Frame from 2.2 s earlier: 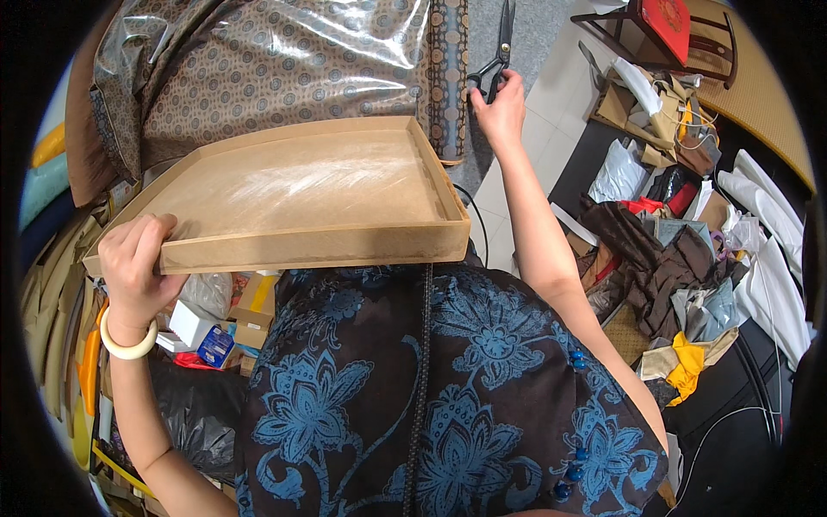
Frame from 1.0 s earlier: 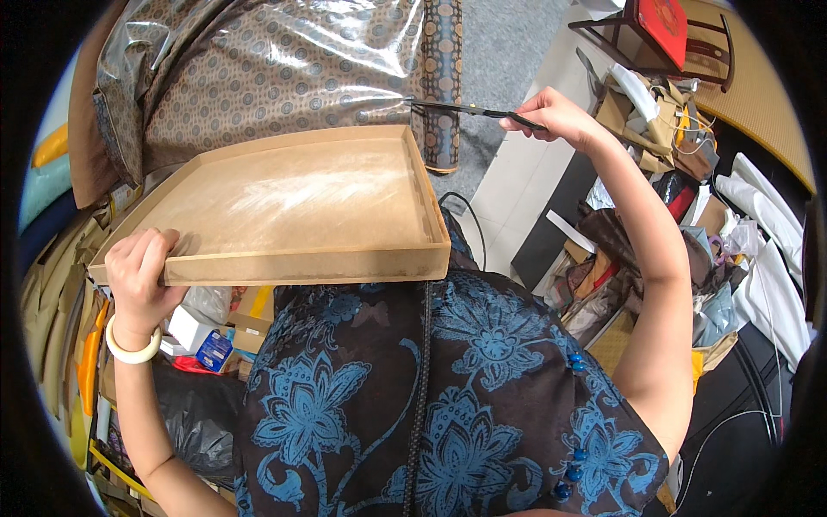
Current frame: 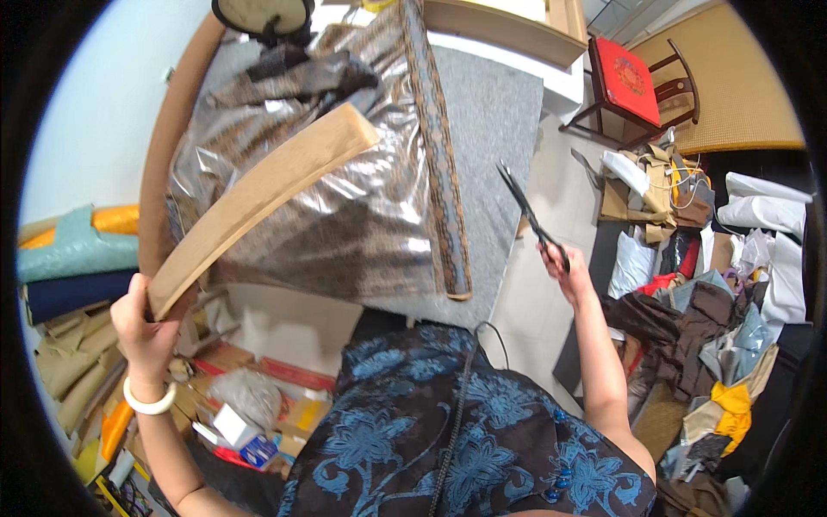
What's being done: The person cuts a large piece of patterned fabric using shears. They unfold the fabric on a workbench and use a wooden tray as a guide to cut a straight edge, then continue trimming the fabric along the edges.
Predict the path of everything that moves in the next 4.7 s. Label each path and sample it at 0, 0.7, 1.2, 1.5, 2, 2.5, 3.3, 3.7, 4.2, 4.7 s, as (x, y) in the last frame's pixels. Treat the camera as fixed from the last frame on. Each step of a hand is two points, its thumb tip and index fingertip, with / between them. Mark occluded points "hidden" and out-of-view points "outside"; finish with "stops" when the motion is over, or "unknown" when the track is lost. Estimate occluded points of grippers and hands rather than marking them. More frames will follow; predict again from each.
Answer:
shallow wooden tray: (252, 194) outside (519, 11) stops
black tailor's shears: (532, 220) (600, 225) (620, 222) (609, 204) (532, 214) (493, 235) (483, 236) (479, 240) (480, 241) (473, 242)
glossy brown patterned fabric: (317, 194) (317, 194) (317, 194) (317, 194) (317, 194) (392, 227) (408, 209) (407, 206) (405, 209) (405, 216)
left hand: (182, 297)/(158, 296) (476, 20)/(485, 10) (499, 27)/(505, 22) (522, 53)/(523, 33) (431, 278)/(428, 275) (424, 252)/(429, 252) (433, 259)/(434, 263) stops
right hand: (550, 247)/(540, 251) (601, 254)/(590, 253) (627, 239)/(620, 241) (622, 224)/(614, 224) (566, 229)/(564, 222) (515, 230)/(524, 235) (505, 229)/(508, 239) (506, 236)/(505, 242) (509, 241)/(506, 243) (501, 245)/(496, 245)

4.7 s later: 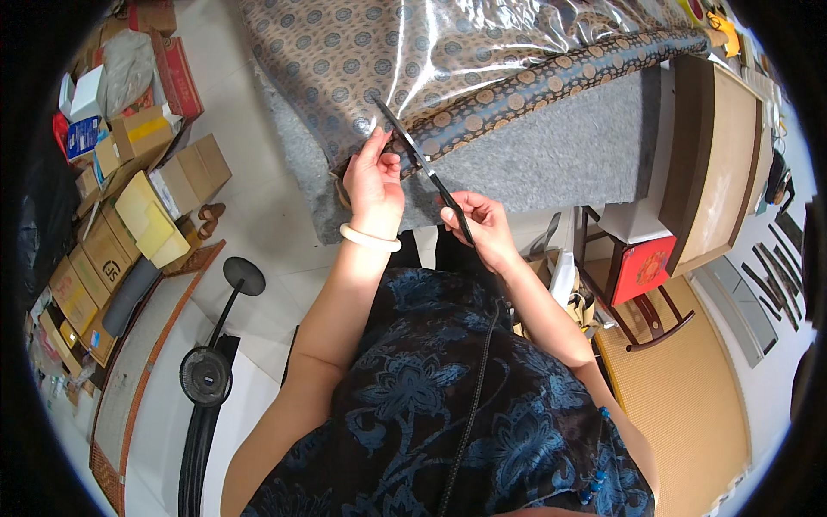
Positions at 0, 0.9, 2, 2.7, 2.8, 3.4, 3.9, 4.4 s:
black tailor's shears: (428, 171) (421, 157) (404, 120) (389, 100) (387, 97) (377, 81) (372, 76) (360, 58)
glossy brown patterned fabric: (426, 62) (419, 46) (406, 25) (399, 15) (396, 12) (392, 4) (388, 2) outside
left hand: (377, 132)/(373, 136) (382, 133)/(379, 143) (391, 141)/(388, 151) (391, 147)/(390, 160) (393, 147)/(390, 162) (395, 150)/(392, 167) (397, 155)/(393, 174) (399, 162)/(395, 181)
right hand: (443, 212)/(438, 202) (434, 205)/(433, 195) (418, 168)/(417, 160) (406, 145)/(406, 143) (403, 142)/(403, 140) (395, 129)/(398, 125) (388, 121)/(391, 117) (375, 101)/(381, 98)

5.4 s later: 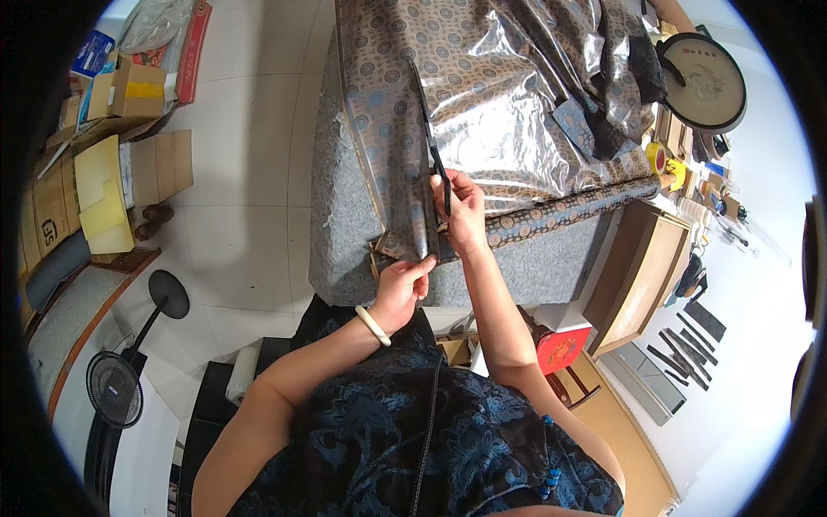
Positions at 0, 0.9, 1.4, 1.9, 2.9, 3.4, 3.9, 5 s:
black tailor's shears: (432, 137) (424, 121) (420, 109) (417, 98) (415, 87) (403, 84) (400, 79) (393, 75)
glossy brown patterned fabric: (488, 114) (486, 106) (483, 99) (480, 91) (479, 81) (463, 48) (455, 43) (450, 32)
left hand: (431, 258)/(421, 273) (433, 262)/(422, 279) (431, 267)/(426, 280) (430, 266)/(426, 278) (347, 31)/(353, 42) (349, 45)/(342, 42) (337, 63)/(330, 32) (333, 68)/(316, 28)
right hand: (435, 179)/(432, 177) (427, 154)/(424, 156) (423, 143)/(418, 148) (418, 133)/(415, 138) (418, 113)/(416, 121) (404, 116)/(406, 123) (399, 114)/(399, 121) (390, 118)/(391, 119)

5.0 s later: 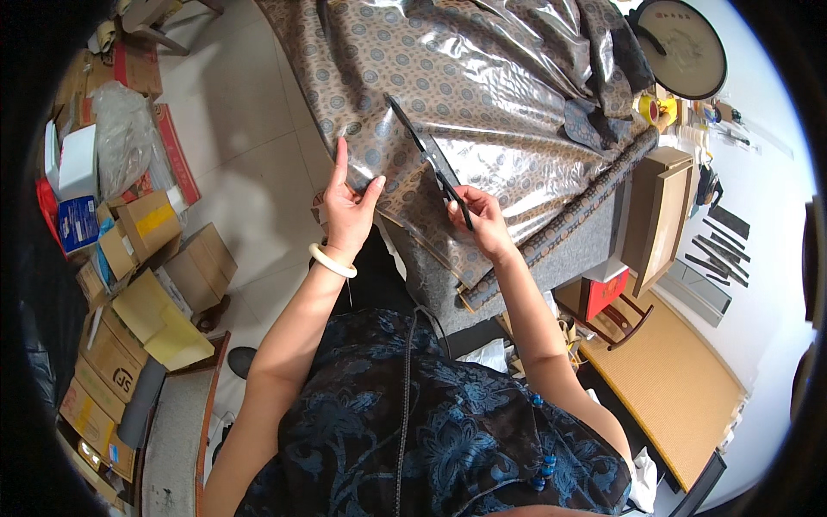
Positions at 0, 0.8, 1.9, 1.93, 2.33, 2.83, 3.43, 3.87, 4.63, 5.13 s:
black tailor's shears: (432, 160) (421, 141) (411, 120) (410, 120) (408, 115) (408, 116) (406, 122) (433, 168) (565, 250) (571, 250)
glossy brown patterned fabric: (472, 110) (470, 105) (466, 97) (465, 97) (464, 96) (463, 94) (468, 91) (502, 89) (532, 83) outside
left hand: (384, 179)/(341, 138) (385, 183)/(345, 143) (387, 185)/(347, 144) (387, 185)/(347, 144) (388, 188)/(349, 146) (386, 185)/(347, 145) (384, 184)/(350, 144) (351, 144)/(334, 128) outside unknown
right hand: (448, 205)/(446, 200) (437, 177)/(429, 173) (427, 150)/(426, 153) (426, 150)/(425, 152) (424, 148)/(422, 150) (423, 149)/(422, 150) (413, 162)/(423, 156) (430, 225)/(440, 206) (536, 293)/(550, 282) (533, 298)/(552, 288)

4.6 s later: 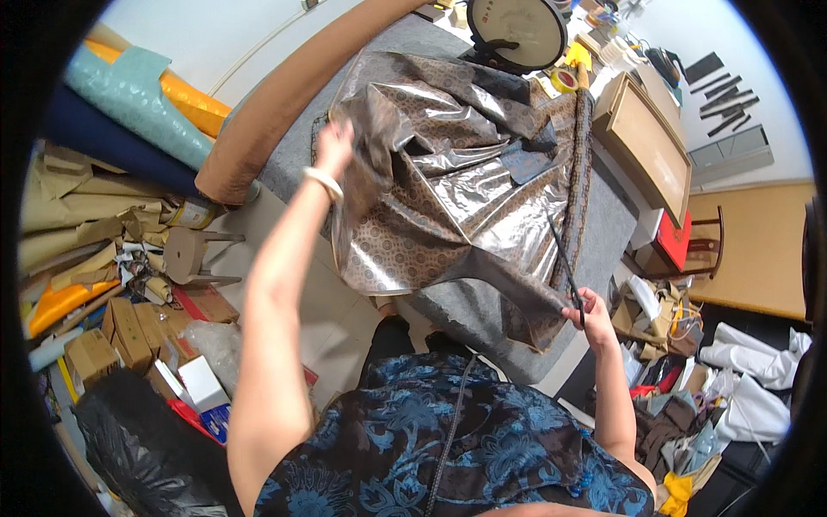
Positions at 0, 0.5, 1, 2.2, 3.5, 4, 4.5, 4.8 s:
black tailor's shears: (567, 271) (555, 276) (494, 292) (445, 299) (423, 293) (423, 293) (413, 291) (402, 287)
glossy brown patterned fabric: (459, 194) (376, 168) (410, 223) (428, 240) (427, 244) (425, 244) (418, 246) (414, 246)
left hand: (353, 121)/(350, 126) (156, 120)/(166, 122) (351, 273)/(377, 264) (381, 295)/(370, 290) (390, 293)/(372, 293) stops
right hand: (564, 315)/(574, 300) (545, 326)/(560, 310) (503, 339)/(512, 320) (476, 313)/(473, 310) (445, 310)/(445, 307) (445, 313)/(446, 308) (432, 308)/(437, 306) (419, 303)/(424, 302)

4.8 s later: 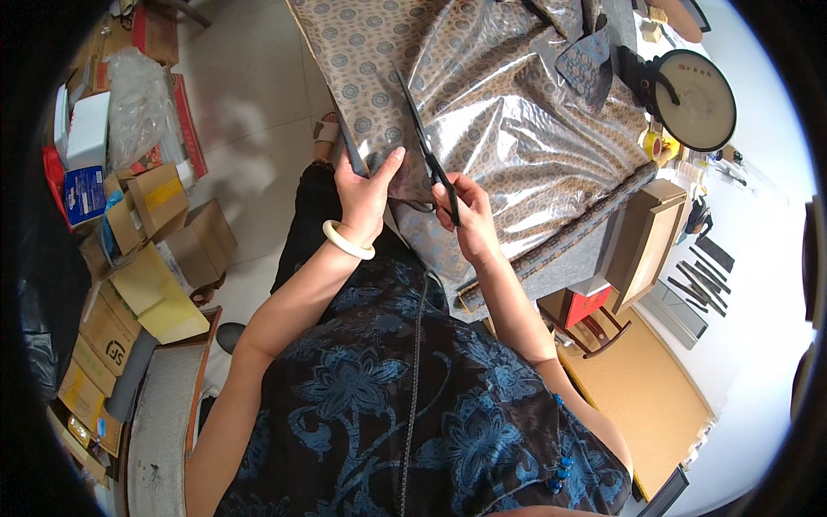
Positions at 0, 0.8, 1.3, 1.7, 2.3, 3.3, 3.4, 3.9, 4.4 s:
black tailor's shears: (428, 153) (424, 153) (419, 131) (415, 126) (414, 129) (405, 98) (405, 98) (407, 117) (407, 97)
glossy brown patterned fabric: (485, 127) (478, 119) (478, 116) (477, 114) (476, 109) (473, 91) (473, 92) (476, 85) (480, 85)
left hand: (400, 152)/(381, 133) (397, 153)/(379, 136) (397, 155)/(379, 138) (396, 158)/(379, 140) (394, 160)/(380, 141) (398, 164)/(381, 145) (397, 165)/(380, 144) (385, 162)/(367, 142) (382, 168)/(365, 150)
right hand: (436, 187)/(435, 188) (427, 190)/(431, 193) (424, 162)/(423, 167) (420, 157)/(416, 161) (416, 161)/(415, 162) (405, 131)/(403, 133) (405, 130)/(404, 131) (415, 137)/(412, 144) (417, 125)/(414, 136)

